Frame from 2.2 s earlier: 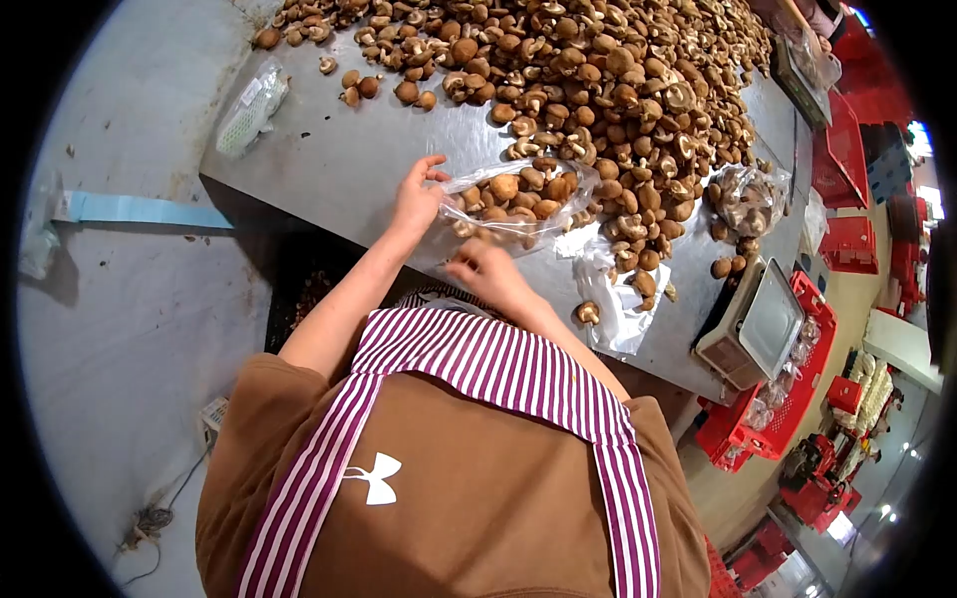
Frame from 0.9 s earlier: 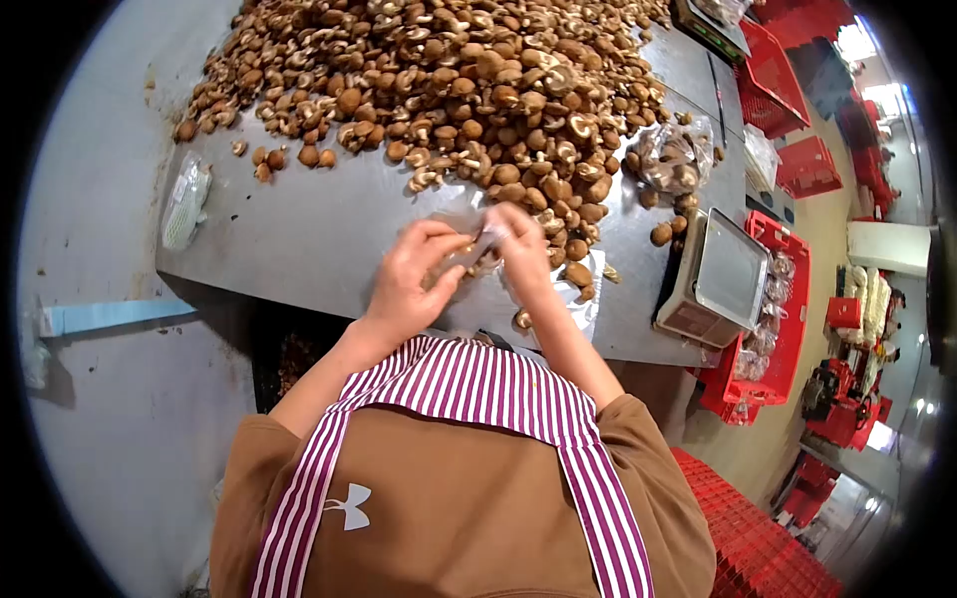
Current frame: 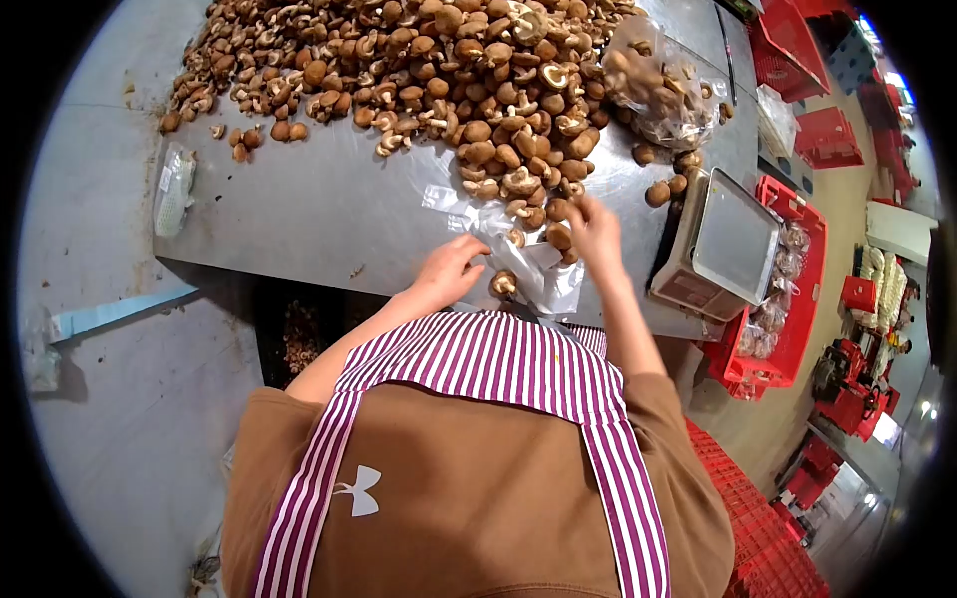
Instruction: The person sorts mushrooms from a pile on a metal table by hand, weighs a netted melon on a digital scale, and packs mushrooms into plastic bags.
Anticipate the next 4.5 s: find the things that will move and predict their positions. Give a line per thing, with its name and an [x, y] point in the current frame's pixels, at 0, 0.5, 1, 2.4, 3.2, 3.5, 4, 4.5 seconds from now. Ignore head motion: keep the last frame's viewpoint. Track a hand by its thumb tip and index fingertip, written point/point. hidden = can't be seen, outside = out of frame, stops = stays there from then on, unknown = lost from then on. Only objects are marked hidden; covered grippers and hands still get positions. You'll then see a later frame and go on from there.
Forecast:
empty clear plastic bag: [538, 275] [517, 268] [530, 269] [518, 262] [520, 225] [511, 240] [482, 215] [409, 265]
left hand: [479, 270]/[486, 252] [470, 254]/[481, 245] [468, 257]/[465, 252] [486, 242]/[484, 233] [498, 201]/[507, 212] [501, 211]/[502, 210] [408, 217]/[407, 219] [388, 223]/[389, 212]
right hand: [568, 206]/[571, 204] [526, 268]/[525, 262] [512, 258]/[516, 254] [529, 238]/[538, 231] [545, 223]/[555, 225] [527, 215]/[538, 206] [573, 181]/[568, 184] [403, 245]/[413, 220]

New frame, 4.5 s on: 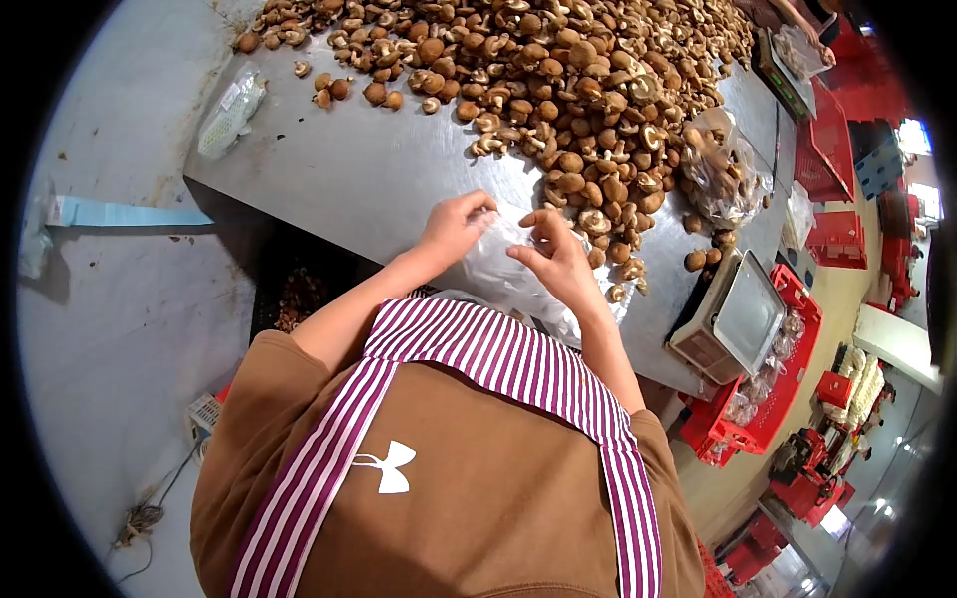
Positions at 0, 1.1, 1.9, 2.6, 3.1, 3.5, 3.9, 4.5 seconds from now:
empty clear plastic bag: [505, 266] [471, 209] [600, 158] [426, 212] [326, 312] hidden hidden hidden
left hand: [490, 221]/[493, 211] [468, 144]/[481, 139] [520, 133]/[518, 132] [475, 141]/[473, 136] [266, 283]/[261, 264] [374, 556]/outside unknown
right hand: [515, 247]/[527, 226] [551, 279]/[554, 266] [559, 282]/[563, 271] [541, 275]/[544, 260] [541, 251]/[539, 242] [542, 258]/[549, 235] [553, 274]/[567, 246] [555, 271]/[566, 250]

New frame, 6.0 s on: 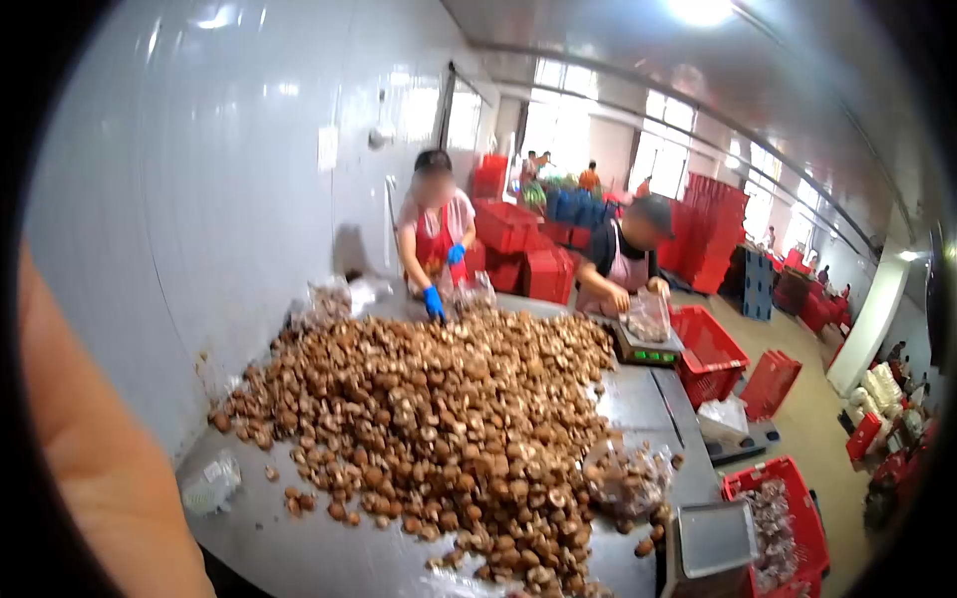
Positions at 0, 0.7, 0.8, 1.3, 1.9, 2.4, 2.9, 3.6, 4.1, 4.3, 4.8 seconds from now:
bunch of brown mushrooms: hidden hidden hidden hidden hidden hidden [476, 471] [457, 492] [438, 530] stops
left hand: [426, 571]/[455, 486] outside/[457, 563] outside/[462, 575] outside outside/[635, 592] outside/[648, 538] [471, 472]/[469, 443] [458, 502]/[450, 477] [430, 549]/[425, 519] [414, 557]/[408, 528] [400, 564]/[390, 537]
right hand: outside/[509, 592] outside/[507, 590] outside/[507, 589] outside/[508, 588] [506, 597]/[511, 584] [498, 593]/[502, 578] [485, 510]/[489, 502] [465, 492]/[473, 470] [457, 528]/[457, 504] [463, 485]/[468, 477] [446, 501]/[450, 486]

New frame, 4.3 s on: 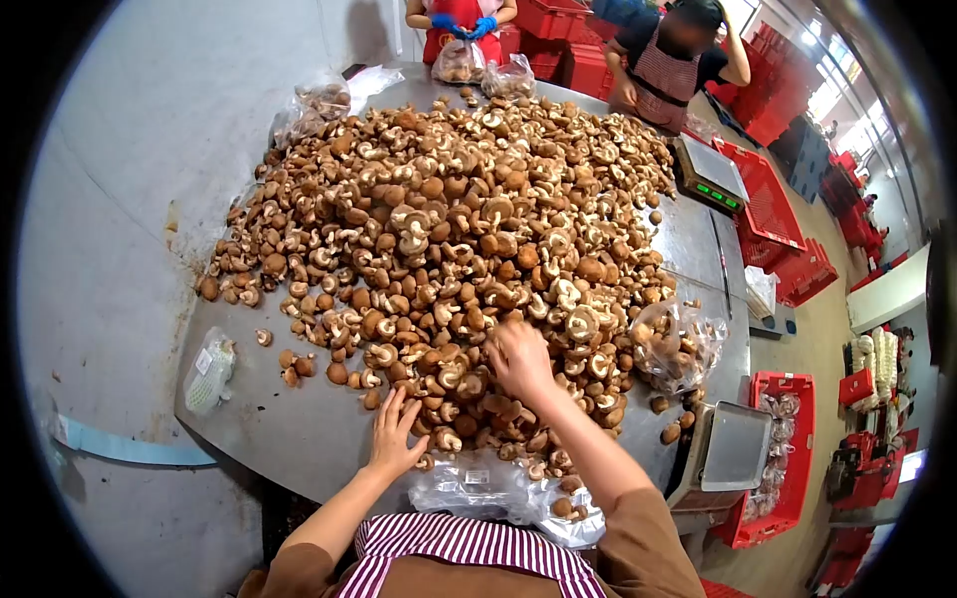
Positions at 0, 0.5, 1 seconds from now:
left hand: [427, 438]/[419, 403] [411, 444]/[399, 412] [410, 443]/[404, 420]
right hand: [489, 348]/[496, 334] [467, 372]/[471, 348] [536, 286]/[533, 273]

